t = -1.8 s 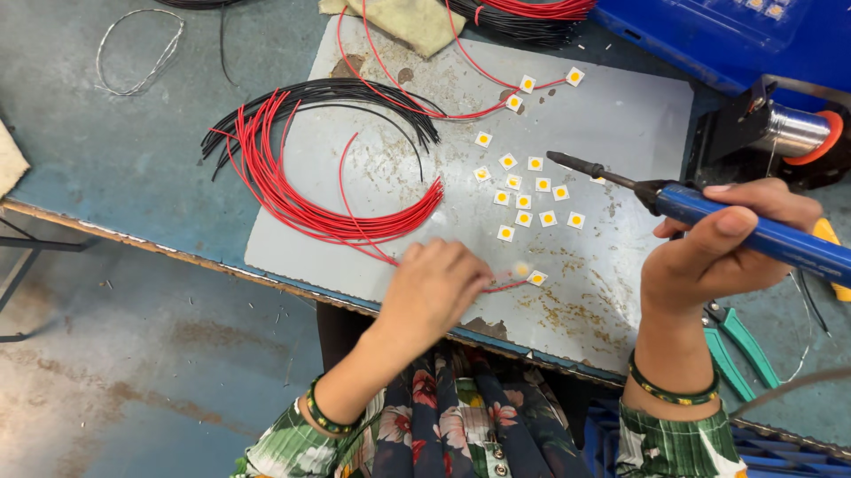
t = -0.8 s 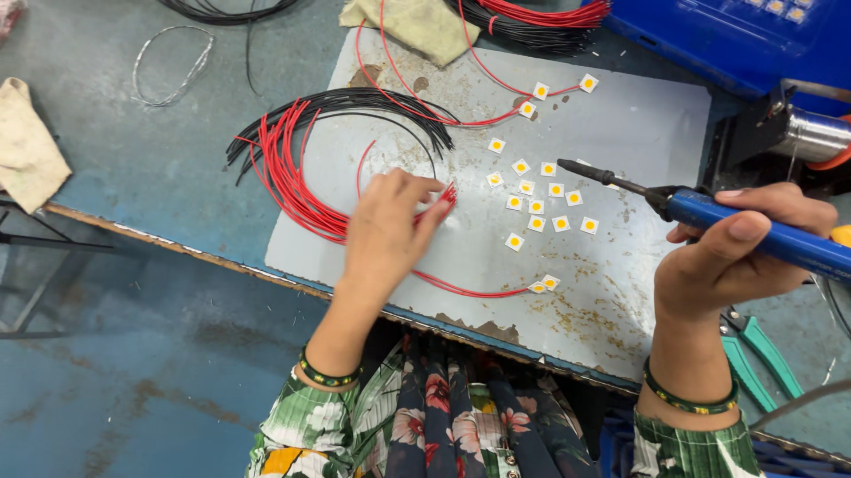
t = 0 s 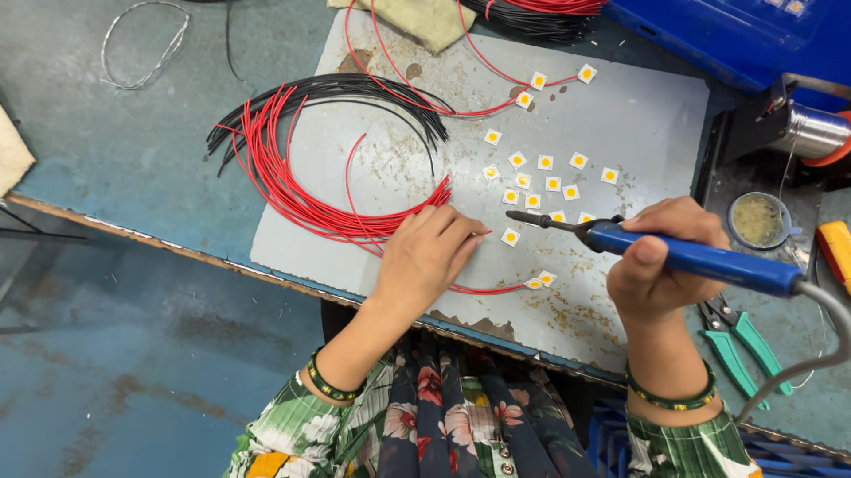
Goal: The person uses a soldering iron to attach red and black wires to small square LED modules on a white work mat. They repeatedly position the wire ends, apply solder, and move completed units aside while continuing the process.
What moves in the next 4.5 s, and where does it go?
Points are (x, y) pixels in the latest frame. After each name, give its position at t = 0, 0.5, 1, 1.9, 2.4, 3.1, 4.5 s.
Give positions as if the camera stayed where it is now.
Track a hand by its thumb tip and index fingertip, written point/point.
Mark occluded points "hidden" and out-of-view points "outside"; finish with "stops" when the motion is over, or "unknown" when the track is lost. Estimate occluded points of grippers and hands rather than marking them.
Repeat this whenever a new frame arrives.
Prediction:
blue soldering iron: (658, 251) (668, 254) (678, 288) (674, 268) (678, 270) (682, 278) (697, 282)
red wire: (383, 248) (441, 249) (480, 300) (476, 271) (491, 275) (496, 281) (510, 280)
left hand: (479, 239)/(477, 230) (511, 249)/(509, 240) (532, 272)/(530, 263) (531, 258)/(530, 248) (539, 258)/(537, 251) (542, 262)/(540, 253) (554, 261)/(550, 253)
right hand: (644, 248)/(652, 223) (644, 244)/(651, 230) (654, 278)/(659, 265) (651, 258)/(658, 245) (657, 258)/(659, 248) (660, 267)/(663, 256) (671, 271)/(679, 260)

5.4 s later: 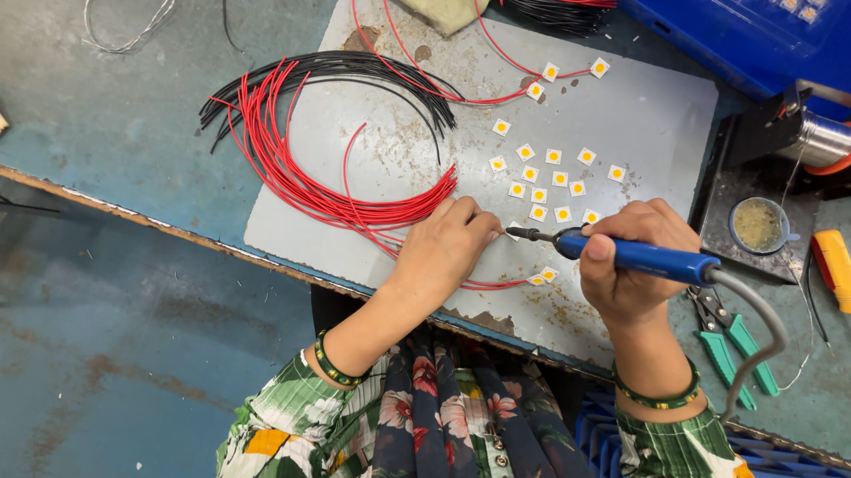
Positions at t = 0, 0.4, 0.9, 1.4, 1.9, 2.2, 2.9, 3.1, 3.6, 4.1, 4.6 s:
blue soldering iron: (617, 252) (634, 256) (703, 247) (767, 206) (788, 192) (778, 192) (741, 186) (734, 187) (715, 200) (663, 244) (633, 255)
square LED module: (513, 231) (513, 231) (518, 238) (535, 280) (532, 262) stops
square LED module: (539, 212) (539, 212) (539, 212) (539, 212) (537, 221) (521, 230) (498, 220) stops
red wire: (386, 239) (385, 243) (387, 248) (398, 260) (406, 266) (406, 266) (406, 266) (406, 266) (406, 266) hidden hidden
left hand: (495, 238)/(491, 230) (497, 240)/(493, 230) (497, 242)/(495, 231) (506, 276)/(510, 260) (506, 230)/(528, 214) (484, 237)/(509, 224) (431, 202)/(419, 189) (425, 192)/(417, 186) (425, 199)/(417, 189) (469, 238)/(468, 227) (483, 247)/(484, 233)
right hand: (583, 235)/(600, 231) (607, 243)/(623, 230) (710, 253)/(717, 222) (839, 255)/(823, 199) outside/(843, 181) (842, 222)/(828, 175) (812, 206)/(791, 173) (794, 205)/(776, 174) (759, 207)/(754, 180) (665, 248)/(659, 216) (615, 253)/(617, 228)

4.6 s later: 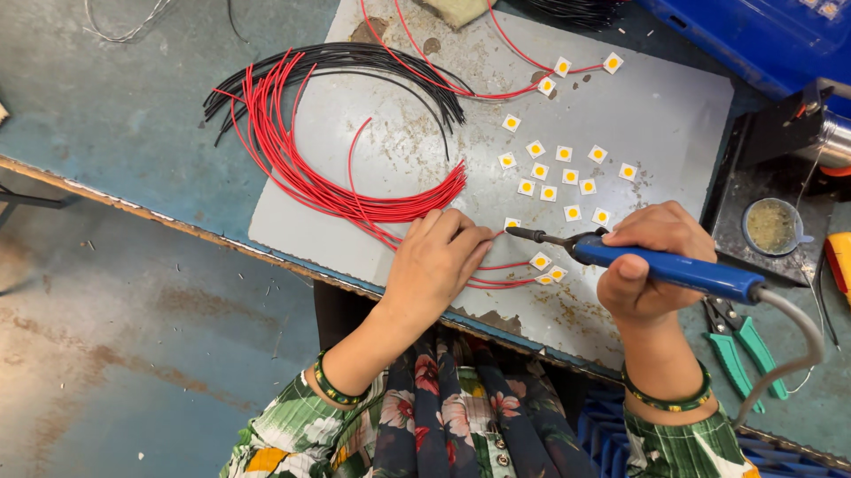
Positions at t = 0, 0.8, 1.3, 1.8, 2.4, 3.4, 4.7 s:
blue soldering iron: (638, 262) (647, 264) (646, 264) (645, 266) (642, 262) (738, 240) outside
square LED module: (512, 226) (512, 226) (512, 226) (512, 226) (512, 226) (535, 239) (557, 268)
red wire: (388, 235) (396, 240) (398, 241) (400, 242) (406, 243) (408, 241) hidden
left hand: (488, 249)/(490, 234) (497, 251)/(498, 240) (499, 252)/(500, 240) (501, 253)/(502, 242) (507, 253)/(513, 242) (507, 254)/(512, 243) (525, 235)/(543, 231)
right hand: (621, 259)/(623, 233) (631, 262)/(633, 235) (628, 263)/(632, 238) (630, 261)/(630, 241) (615, 254)/(622, 238) (764, 250)/(762, 215) outside

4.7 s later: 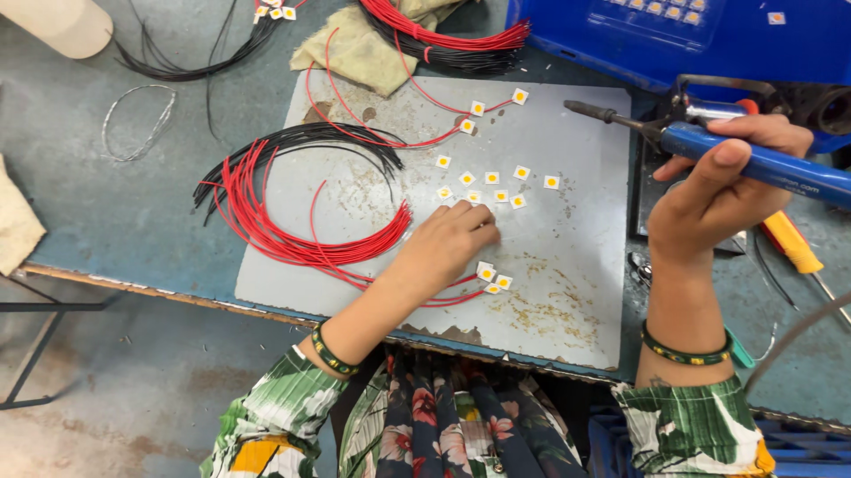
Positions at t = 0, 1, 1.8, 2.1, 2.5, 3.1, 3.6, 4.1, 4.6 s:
blue soldering iron: (718, 150) (659, 183) (633, 191) (646, 195) (640, 199) (604, 214) (561, 228) stops
left hand: (475, 248)/(490, 242) (407, 234)/(400, 228) (462, 252)/(454, 245) (455, 245)/(446, 240) (455, 241)/(447, 236) (455, 255)/(451, 247) (461, 254)/(456, 246) stops
right hand: (727, 156)/(728, 128) (689, 180)/(681, 159) (669, 174)/(654, 166) (679, 186)/(664, 176) (664, 193)/(658, 172) (598, 216)/(617, 189) (534, 225)/(549, 215) stops

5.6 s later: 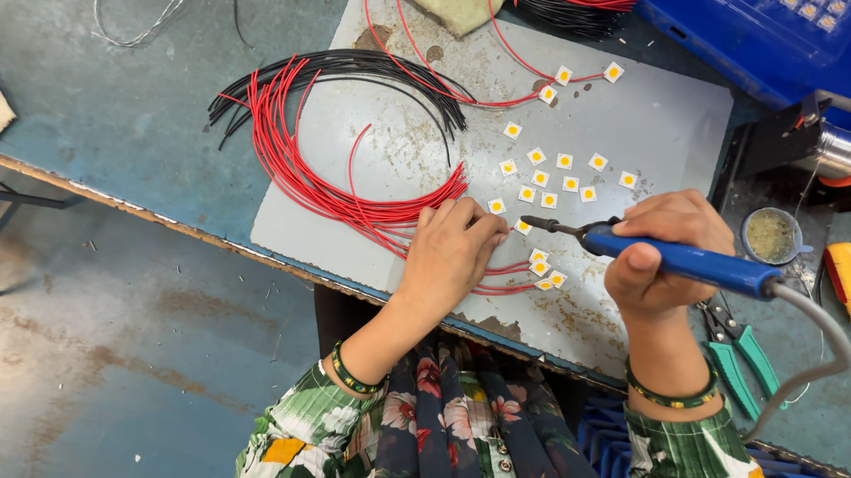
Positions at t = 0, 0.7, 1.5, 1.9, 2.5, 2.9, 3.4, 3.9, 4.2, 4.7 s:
blue soldering iron: (652, 252) (681, 237) (688, 231) (688, 226) (687, 229) (686, 228) (682, 230) (680, 231) (675, 235) (637, 248)
square LED module: (523, 226) (532, 246) stops
square LED module: (496, 206) (496, 206) (503, 219) (508, 228) stops
red wire: (398, 235) (447, 258) (447, 258) (447, 258) (447, 258) (447, 258) (447, 258) hidden hidden hidden
red wire: hidden hidden hidden hidden hidden hidden (361, 225) (372, 228) (378, 232) (388, 231)
left hand: (502, 239)/(503, 229) (466, 215)/(462, 204) (479, 219)/(499, 211) (447, 197)/(443, 185) (449, 194)/(440, 191) (456, 202)/(447, 193) (464, 213)/(461, 203) (471, 219)/(467, 209) (481, 237)/(480, 228) (486, 246)/(486, 236)
right hand: (631, 251)/(633, 224) (670, 234)/(674, 210) (672, 229)/(675, 203) (675, 221)/(675, 198) (680, 225)/(677, 202) (681, 225)/(678, 202) (675, 229)/(678, 207) (674, 231)/(674, 207) (674, 236)/(671, 210) (628, 248)/(627, 222)

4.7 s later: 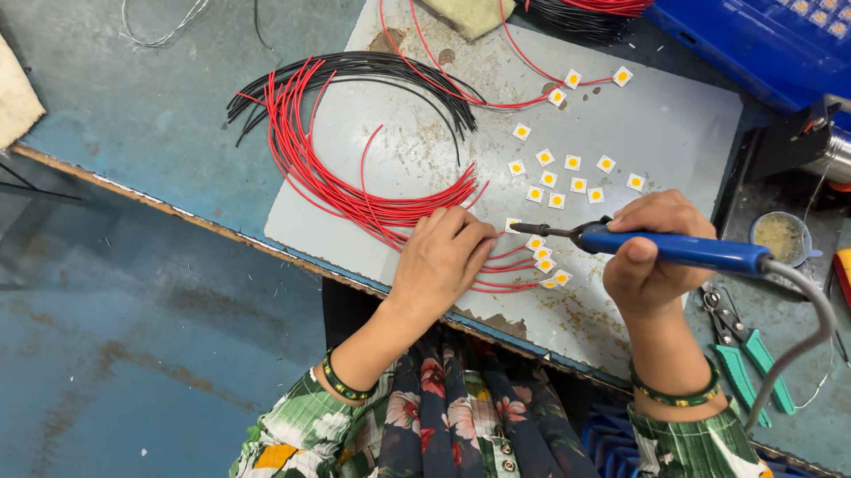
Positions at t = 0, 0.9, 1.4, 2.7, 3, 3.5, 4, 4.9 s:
blue soldering iron: (641, 246) (631, 250) (629, 251) (667, 248) (727, 227) outside (828, 218) (840, 218)
LED module with red wire: (561, 276) (561, 276) (561, 276) (561, 276) (561, 276) (561, 276) (563, 264) (583, 202)
LED module with red wire: (549, 283) (549, 283) (549, 283) (549, 283) (549, 283) (549, 283) (549, 265) (564, 206)
square LED module: (545, 264) (545, 264) (545, 264) (545, 264) (545, 264) (545, 264) (545, 259) (562, 201)
square LED module: (543, 254) (543, 254) (543, 254) (543, 254) (543, 254) (543, 254) (543, 252) (561, 196)
square LED module: (535, 243) (535, 243) (535, 243) (535, 243) (535, 243) (535, 243) (535, 253) (544, 204)
square LED module: (513, 226) (513, 226) (513, 226) (518, 227) (528, 232) (546, 233) (531, 249) (534, 193)
left hand: (491, 244)/(492, 234) (494, 245)/(494, 235) (496, 249)/(496, 238) (504, 246)/(500, 240) (511, 250)/(506, 244) (504, 292)/(493, 241) (497, 262)/(493, 254) (512, 237)/(509, 214)
right hand: (631, 245)/(632, 221) (616, 245)/(618, 227) (613, 245)/(616, 230) (653, 252)/(659, 220) (795, 238)/(769, 204) outside outside outside

